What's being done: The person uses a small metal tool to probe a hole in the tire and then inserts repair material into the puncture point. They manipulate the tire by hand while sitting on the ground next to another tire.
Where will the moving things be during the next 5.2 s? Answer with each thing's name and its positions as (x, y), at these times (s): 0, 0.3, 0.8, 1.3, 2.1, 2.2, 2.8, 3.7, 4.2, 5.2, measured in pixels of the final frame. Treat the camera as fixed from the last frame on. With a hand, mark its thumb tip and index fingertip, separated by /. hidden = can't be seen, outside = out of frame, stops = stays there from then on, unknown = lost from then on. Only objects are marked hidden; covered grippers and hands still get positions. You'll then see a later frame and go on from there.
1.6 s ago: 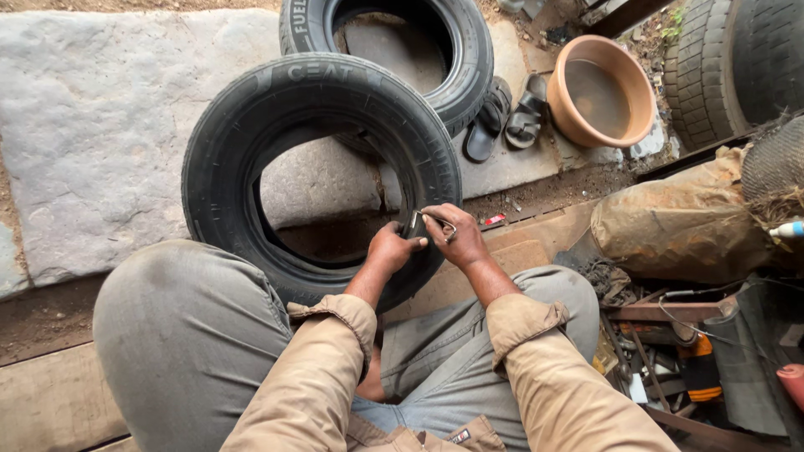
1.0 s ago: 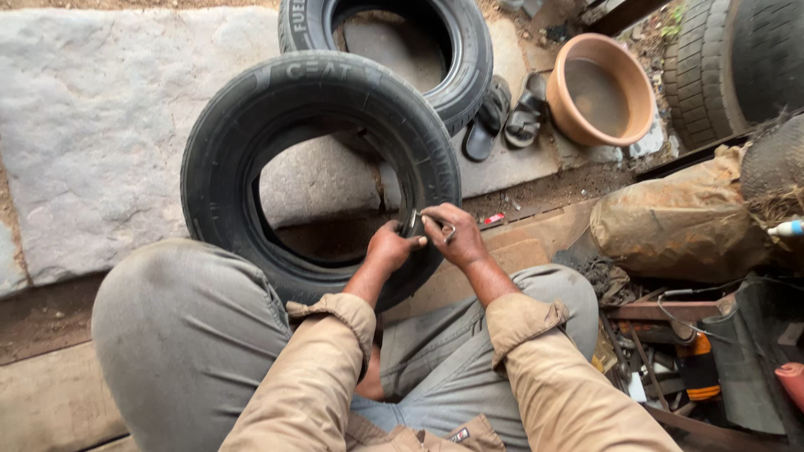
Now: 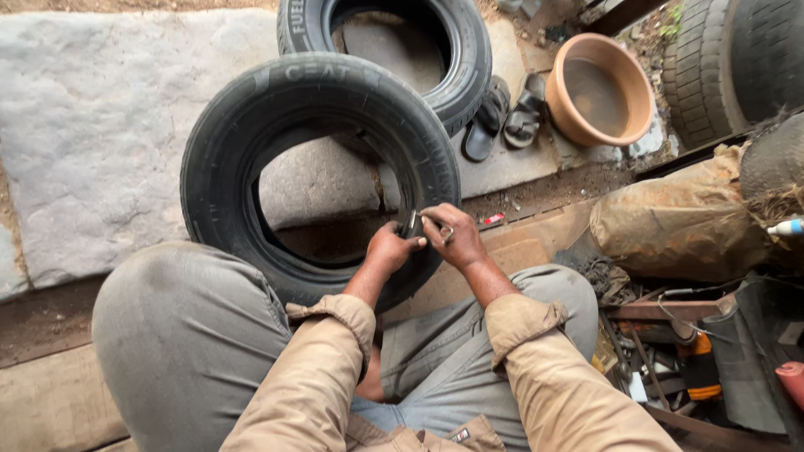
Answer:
black CEAT tire: (320, 183) (319, 185) (317, 180) (317, 184) (335, 203) (335, 203) (332, 195) (321, 188) stops

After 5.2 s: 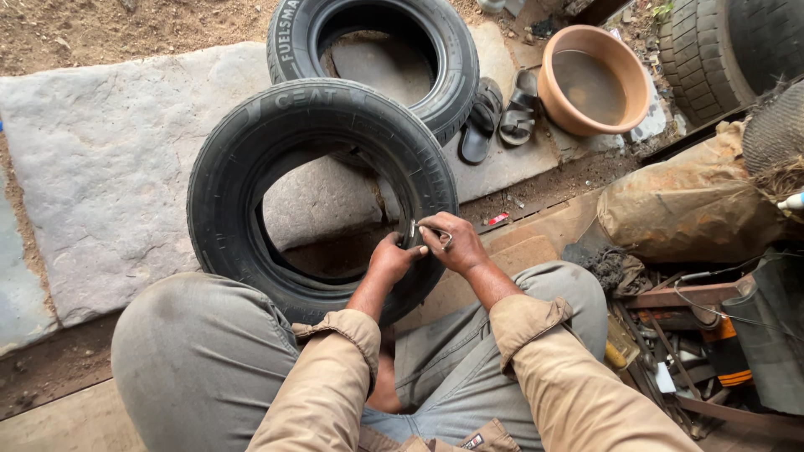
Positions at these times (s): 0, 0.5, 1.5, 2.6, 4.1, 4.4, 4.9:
small bent metal tool: (438, 234) (438, 232) (437, 232) (436, 232) (453, 219) (441, 233) (537, 205)
left hand: (425, 251)/(407, 240) (426, 250)/(408, 238) (426, 250)/(408, 239) (424, 251)/(406, 239) (407, 243)/(411, 241) (395, 233)/(399, 231) (417, 218)/(391, 209)
right hand: (422, 229)/(421, 222) (423, 227)/(421, 217) (423, 227)/(421, 219) (421, 229)/(419, 222) (433, 217)/(432, 211) (424, 231)/(424, 227) (520, 175)/(512, 165)

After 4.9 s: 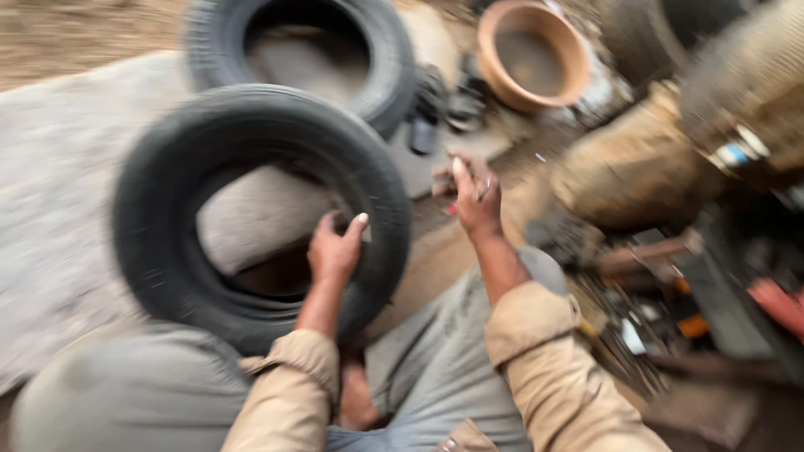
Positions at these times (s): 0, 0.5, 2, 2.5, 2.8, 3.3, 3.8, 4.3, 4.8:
black CEAT tire: (261, 220) (246, 224) (242, 229) (274, 235) (262, 232) (262, 232) (275, 226) (268, 219) (262, 226)
small bent metal tool: (480, 188) (566, 224) (550, 217) (511, 117) (374, 194) (418, 191) (412, 170) (431, 165) (389, 229)
dark dirty rag: (572, 239) (572, 239) (533, 209) (490, 80) (365, 228) (303, 207) (339, 266) (344, 305) (339, 269)
left hand: (362, 220)/(335, 213) (380, 242)/(340, 213) (386, 243)/(346, 221) (372, 216)/(365, 222) (346, 201)/(358, 186) (338, 206)/(332, 192) (358, 279)/(364, 272) (368, 266)/(350, 262) (390, 273)/(348, 253)
right hand: (457, 161)/(448, 150) (558, 219)/(559, 214) (541, 214)/(552, 214) (502, 108)/(516, 101) (368, 179)/(376, 173) (419, 185)/(423, 181) (407, 156)/(397, 156) (414, 168)/(404, 163) (377, 228)/(370, 226)

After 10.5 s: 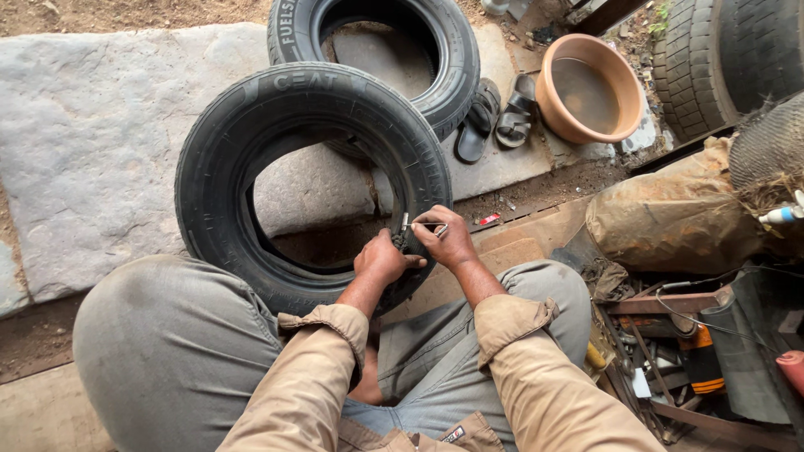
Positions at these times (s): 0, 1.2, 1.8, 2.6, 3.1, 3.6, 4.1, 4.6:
small bent metal tool: (432, 227) (430, 228) (430, 228) (431, 227) (431, 227) (433, 228) (441, 220) (454, 209)
left hand: (424, 265)/(390, 242) (425, 265)/(391, 241) (425, 263)/(392, 240) (423, 264)/(390, 240) (424, 264)/(391, 240) (425, 264)/(393, 242) (411, 260)/(380, 232) (387, 201)/(367, 206)
right hand: (416, 226)/(417, 224) (413, 228)/(415, 226) (413, 229)/(415, 226) (414, 227)/(414, 226) (414, 227)/(415, 225) (416, 227)/(417, 226) (421, 216)/(421, 215) (433, 203)/(430, 206)

